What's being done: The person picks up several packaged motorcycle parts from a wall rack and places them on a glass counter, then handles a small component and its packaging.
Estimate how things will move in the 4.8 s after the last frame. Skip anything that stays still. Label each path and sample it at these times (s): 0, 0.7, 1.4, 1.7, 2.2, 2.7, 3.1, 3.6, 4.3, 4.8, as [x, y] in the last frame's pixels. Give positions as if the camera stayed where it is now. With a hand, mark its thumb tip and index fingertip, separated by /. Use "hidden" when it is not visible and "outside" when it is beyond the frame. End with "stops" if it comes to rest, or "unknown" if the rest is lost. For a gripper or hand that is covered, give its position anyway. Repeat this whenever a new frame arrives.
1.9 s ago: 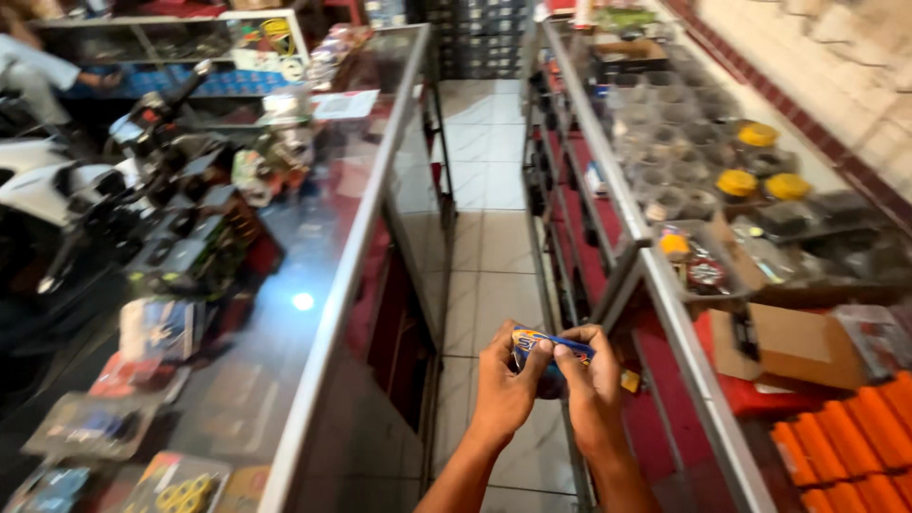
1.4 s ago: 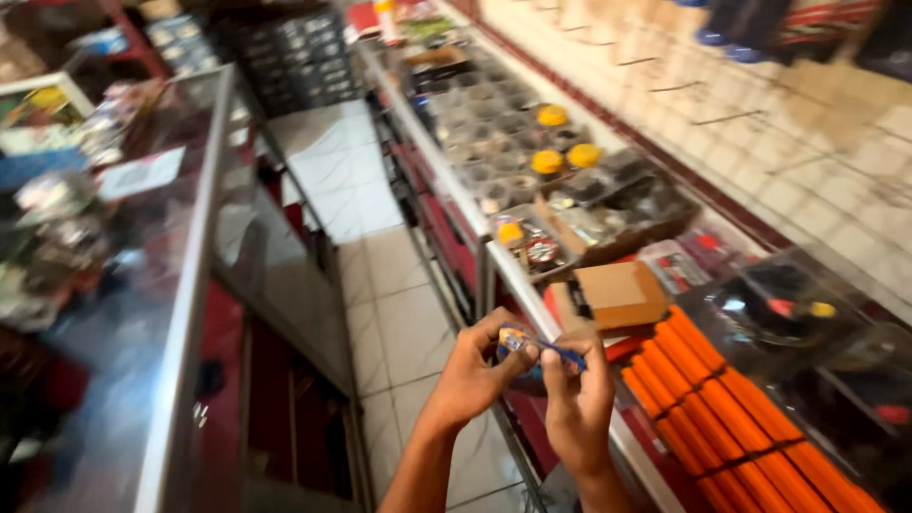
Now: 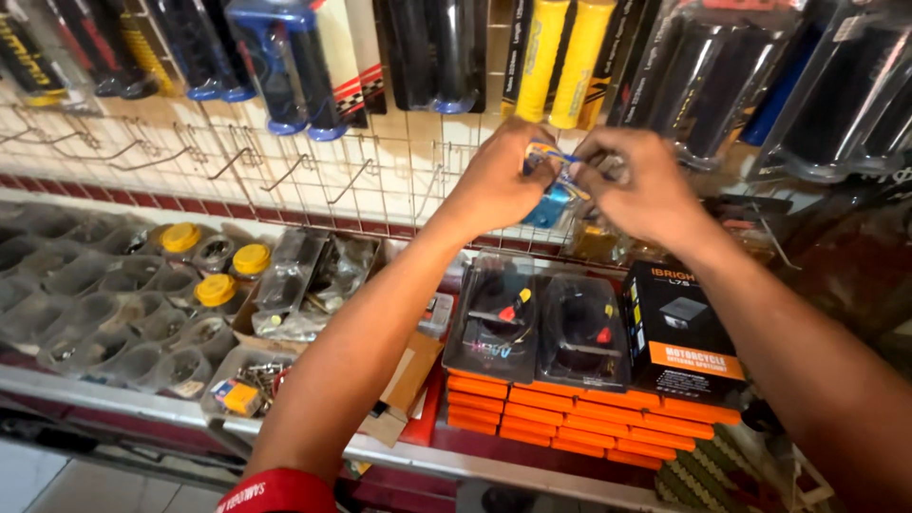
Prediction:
blue parts packet with blue-orange header: [549, 188] [547, 201] [553, 204] [558, 210] [559, 213] [556, 216] [564, 217] [558, 219] [552, 197] [552, 197]
left hand: [555, 167]/[554, 154] [545, 174]/[544, 169] [537, 187]/[535, 177] [537, 200]/[532, 185] [534, 198]/[536, 189] [526, 191]/[529, 190] [527, 229]/[540, 184] [518, 226]/[543, 188] [538, 259]/[542, 208] [529, 373]/[527, 314]
right hand: [577, 170]/[575, 161] [563, 175]/[562, 172] [574, 185]/[567, 174] [576, 198]/[563, 172] [577, 201]/[567, 181] [588, 234]/[575, 220] [614, 261]/[596, 248] [618, 269]/[616, 259] [579, 265]/[574, 232] [583, 373]/[569, 313]

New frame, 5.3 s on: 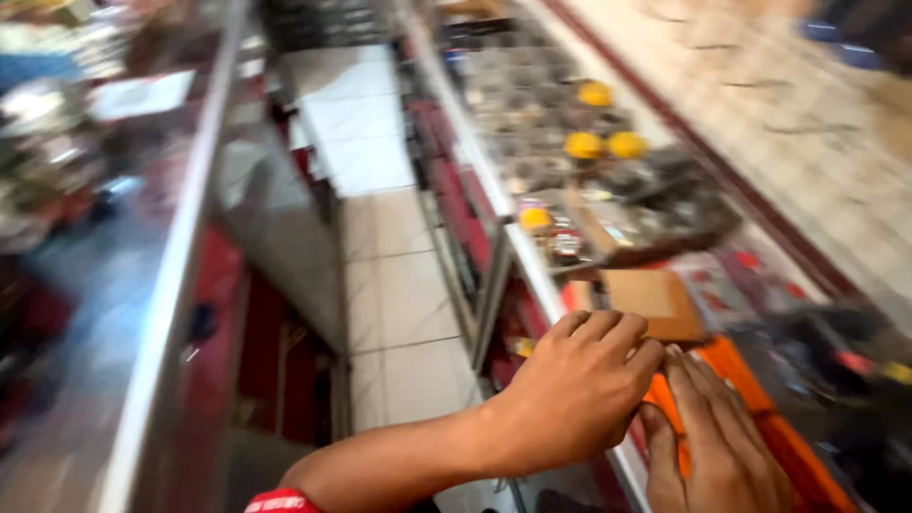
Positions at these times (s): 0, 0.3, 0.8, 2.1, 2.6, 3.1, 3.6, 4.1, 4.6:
left hand: [634, 390]/[644, 360] [454, 393]/[447, 366] outside outside outside outside outside outside outside
right hand: [653, 413]/[672, 353] [476, 396]/[476, 339] outside/[173, 473] outside outside outside outside outside outside

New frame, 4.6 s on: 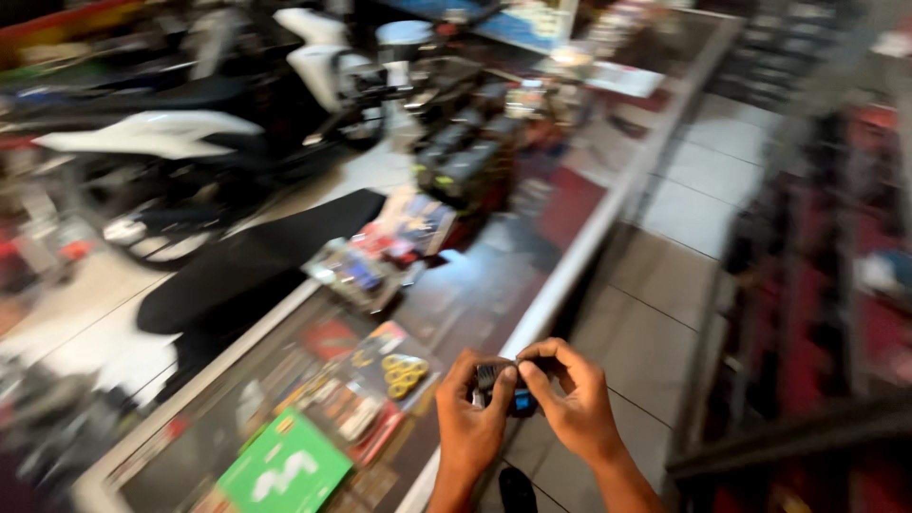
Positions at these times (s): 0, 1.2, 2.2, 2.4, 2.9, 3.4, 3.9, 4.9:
blue parts packet with dark printed header: [509, 389] outside outside hidden hidden hidden hidden hidden
left hand: [510, 371]/[506, 369] outside outside unknown
right hand: [525, 367]/[520, 363] outside outside unknown

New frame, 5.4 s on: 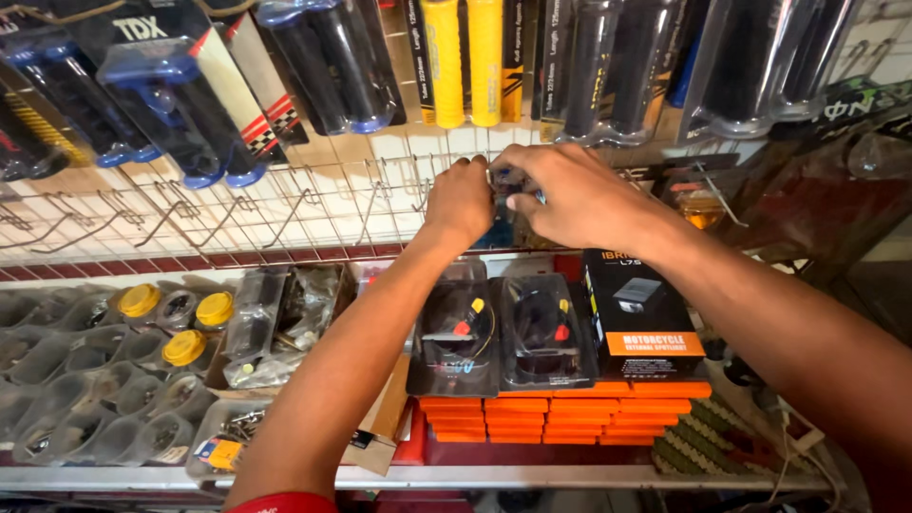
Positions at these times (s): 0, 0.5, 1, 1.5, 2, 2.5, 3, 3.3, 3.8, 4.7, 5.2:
left hand: [484, 192]/[481, 173] [485, 195]/[483, 175] [478, 201]/[489, 169] [481, 195]/[487, 170] [473, 201]/[478, 173] [472, 195]/[476, 176] [449, 296]/[445, 255] [387, 391]/[368, 366] outside unknown
right hand: [514, 202]/[501, 161] [556, 241]/[518, 230] [545, 253]/[515, 242] [538, 254]/[515, 237] [530, 255]/[513, 232] [540, 245]/[515, 229] [502, 332]/[478, 276] [446, 421]/[420, 383] outside unknown

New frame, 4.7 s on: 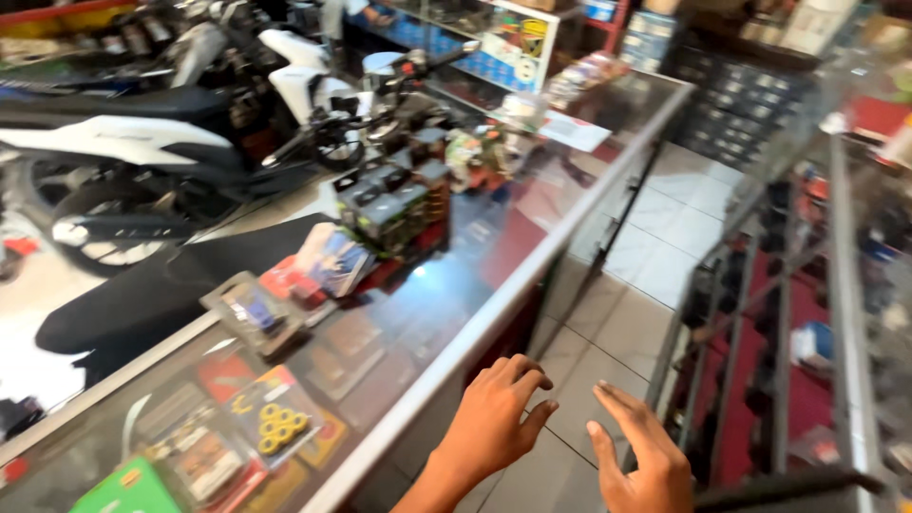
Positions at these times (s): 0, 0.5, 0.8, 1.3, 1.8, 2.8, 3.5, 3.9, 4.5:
dark card blister pack with blue part: [254, 312] [254, 312] [254, 312] [244, 289] [246, 282] [357, 257] [484, 311] [571, 349] [842, 509]
left hand: [553, 410]/[547, 389] [380, 355]/[365, 341] [310, 337]/[294, 331] [260, 302]/[224, 317] [263, 299]/[239, 309] [367, 293]/[332, 258] [473, 375]/[472, 346] [541, 393]/[545, 376] [774, 479]/[807, 479]
right hand: [596, 422]/[599, 386] [409, 352]/[402, 322] [334, 330]/[327, 307] [266, 304]/[260, 274] [272, 312]/[262, 284] [353, 271]/[373, 227] [480, 292]/[501, 255] [609, 317]/[609, 308] outside

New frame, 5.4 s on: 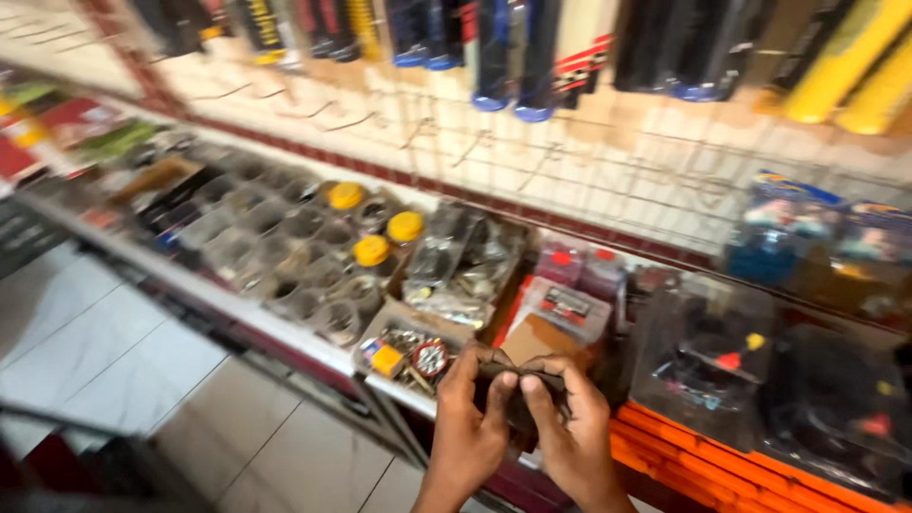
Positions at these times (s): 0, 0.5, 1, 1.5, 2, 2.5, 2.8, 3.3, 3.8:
dark card blister pack with blue part: [522, 399] [491, 305] [635, 213] [648, 241] [637, 247] [640, 248] [638, 255] [639, 260] [662, 240]
left hand: [511, 370]/[504, 367] [495, 266]/[495, 259] [644, 165]/[642, 146] [649, 195]/[657, 184] [645, 206]/[652, 191] [652, 208]/[656, 201] [656, 205]/[658, 199] [652, 208]/[659, 202] [654, 220]/[670, 186]
right hand: [528, 381]/[525, 378] [533, 298]/[542, 290] [678, 173]/[679, 158] [683, 206]/[695, 188] [682, 218]/[700, 198] [684, 221]/[678, 207] [687, 221]/[681, 208] [687, 221]/[680, 200] [706, 224]/[710, 194]

